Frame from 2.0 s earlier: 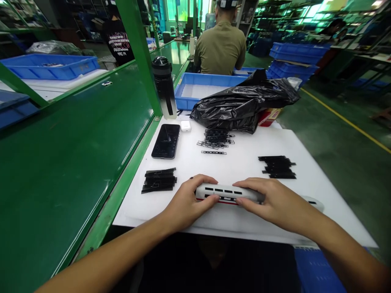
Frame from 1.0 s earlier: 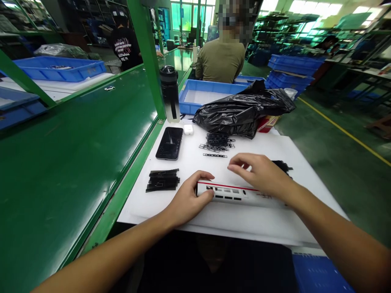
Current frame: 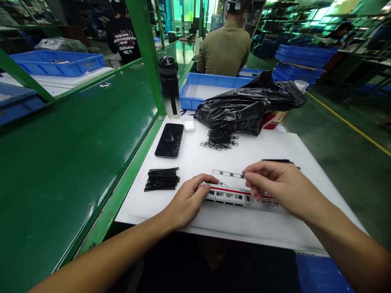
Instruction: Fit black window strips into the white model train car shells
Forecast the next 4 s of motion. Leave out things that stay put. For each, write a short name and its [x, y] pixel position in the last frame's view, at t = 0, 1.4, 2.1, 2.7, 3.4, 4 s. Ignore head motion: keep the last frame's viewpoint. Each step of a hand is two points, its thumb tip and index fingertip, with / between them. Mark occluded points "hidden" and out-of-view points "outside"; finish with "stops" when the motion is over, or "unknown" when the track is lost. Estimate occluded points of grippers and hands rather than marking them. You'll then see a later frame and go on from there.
white train shell with tapered nose: [252, 198] [250, 203] [252, 209] [251, 204] [262, 207] [265, 206]
black slotted window frame strip: [229, 173] [224, 204] [227, 209] [230, 201] [227, 200] [227, 191]
black slotted window frame strip: [219, 181] [219, 181] [219, 179] [221, 156] stops
left hand: [209, 183]/[218, 184] [221, 203]/[222, 202] [224, 206]/[226, 205] [217, 192]/[223, 189] [214, 185]/[220, 189] [222, 198]/[222, 184]
right hand: [244, 174]/[242, 178] [236, 204]/[245, 212] [227, 183]/[230, 186] [233, 178]/[230, 175] [241, 212]/[228, 200] [243, 210]/[230, 191]

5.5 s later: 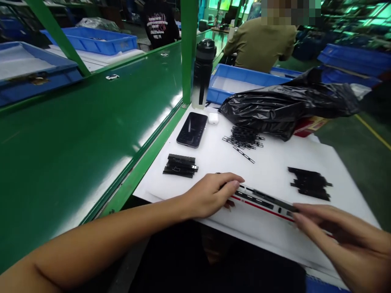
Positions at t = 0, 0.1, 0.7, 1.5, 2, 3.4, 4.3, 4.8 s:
white train shell with tapered nose: [287, 212] [284, 209] [290, 210] [285, 214] [296, 222] [291, 223] [293, 215] [295, 216]
solid black window strip: hidden [259, 202] [254, 200] [259, 210] [251, 210] hidden hidden hidden
left hand: [240, 183]/[246, 182] [240, 182]/[247, 182] [242, 192]/[245, 184] [245, 202]/[252, 190] [238, 205]/[253, 192] [238, 214]/[251, 201] [239, 195]/[239, 198] [239, 195]/[241, 198]

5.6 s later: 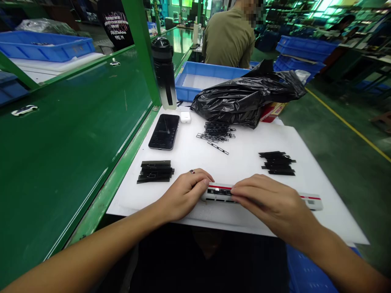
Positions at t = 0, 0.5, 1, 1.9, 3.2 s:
white train shell with tapered nose: [261, 196] [258, 197] [261, 202] [265, 207] [283, 212]
solid black window strip: [225, 191] [222, 194] [226, 202] [228, 208] hidden
left hand: [210, 180]/[217, 190] [212, 190]/[216, 193] [219, 201]/[218, 204] [214, 208]/[227, 208] [226, 217]/[225, 204]
right hand: [240, 198]/[233, 197] [227, 196]/[222, 197] [239, 200]/[237, 200] [245, 207]/[247, 209] [245, 215]/[237, 202]

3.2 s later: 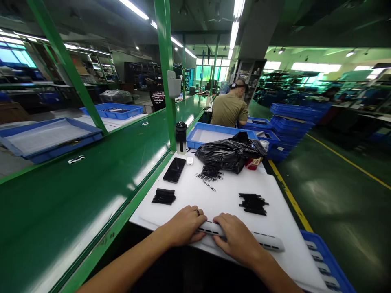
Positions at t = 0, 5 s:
white train shell with tapered nose: [241, 236] [60, 230]
left hand: [204, 235]/[205, 225] [135, 188]/[134, 181]
right hand: [217, 235]/[213, 225] outside

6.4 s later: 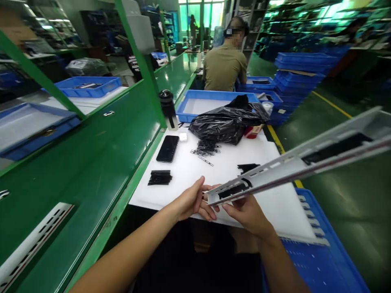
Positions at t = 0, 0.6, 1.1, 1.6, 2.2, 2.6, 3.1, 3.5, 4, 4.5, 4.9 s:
white train carriage shell: [299, 161] [232, 192] [220, 195] [223, 195] [222, 197] [222, 196] [225, 198] stops
black slotted window frame strip: [206, 161] [206, 161] [200, 160] [207, 173] [195, 192] [197, 195] [199, 198] [201, 199] [201, 194] stops
left hand: [201, 174]/[217, 191] [181, 180]/[183, 179] [182, 188]/[187, 185] [190, 189]/[196, 185] [187, 188]/[195, 186] [191, 191]/[195, 187] [192, 195]/[195, 188] [193, 197]/[194, 191] [196, 192]/[195, 189] [193, 189]/[196, 190] [192, 189]/[196, 190]

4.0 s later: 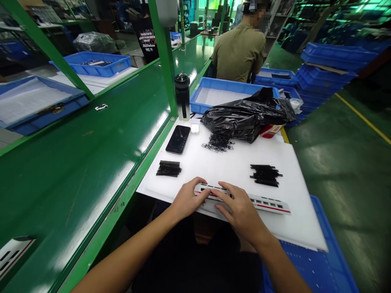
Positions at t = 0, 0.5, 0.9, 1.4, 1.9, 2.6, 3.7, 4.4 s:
black slotted window frame strip: hidden hidden hidden hidden hidden [209, 147] [211, 191] [210, 193]
left hand: [210, 189]/[208, 185] [207, 186]/[208, 186] [206, 186]/[208, 187] [203, 185]/[208, 187] [207, 190]/[208, 187] [206, 196]/[208, 184] [204, 194]/[206, 180] [203, 188]/[207, 184]
right hand: [219, 203]/[213, 190] [224, 203]/[217, 193] [230, 203]/[222, 195] [229, 204]/[223, 192] [228, 202]/[221, 193] [213, 149]/[215, 146] [223, 196]/[220, 196] [219, 197]/[216, 199]

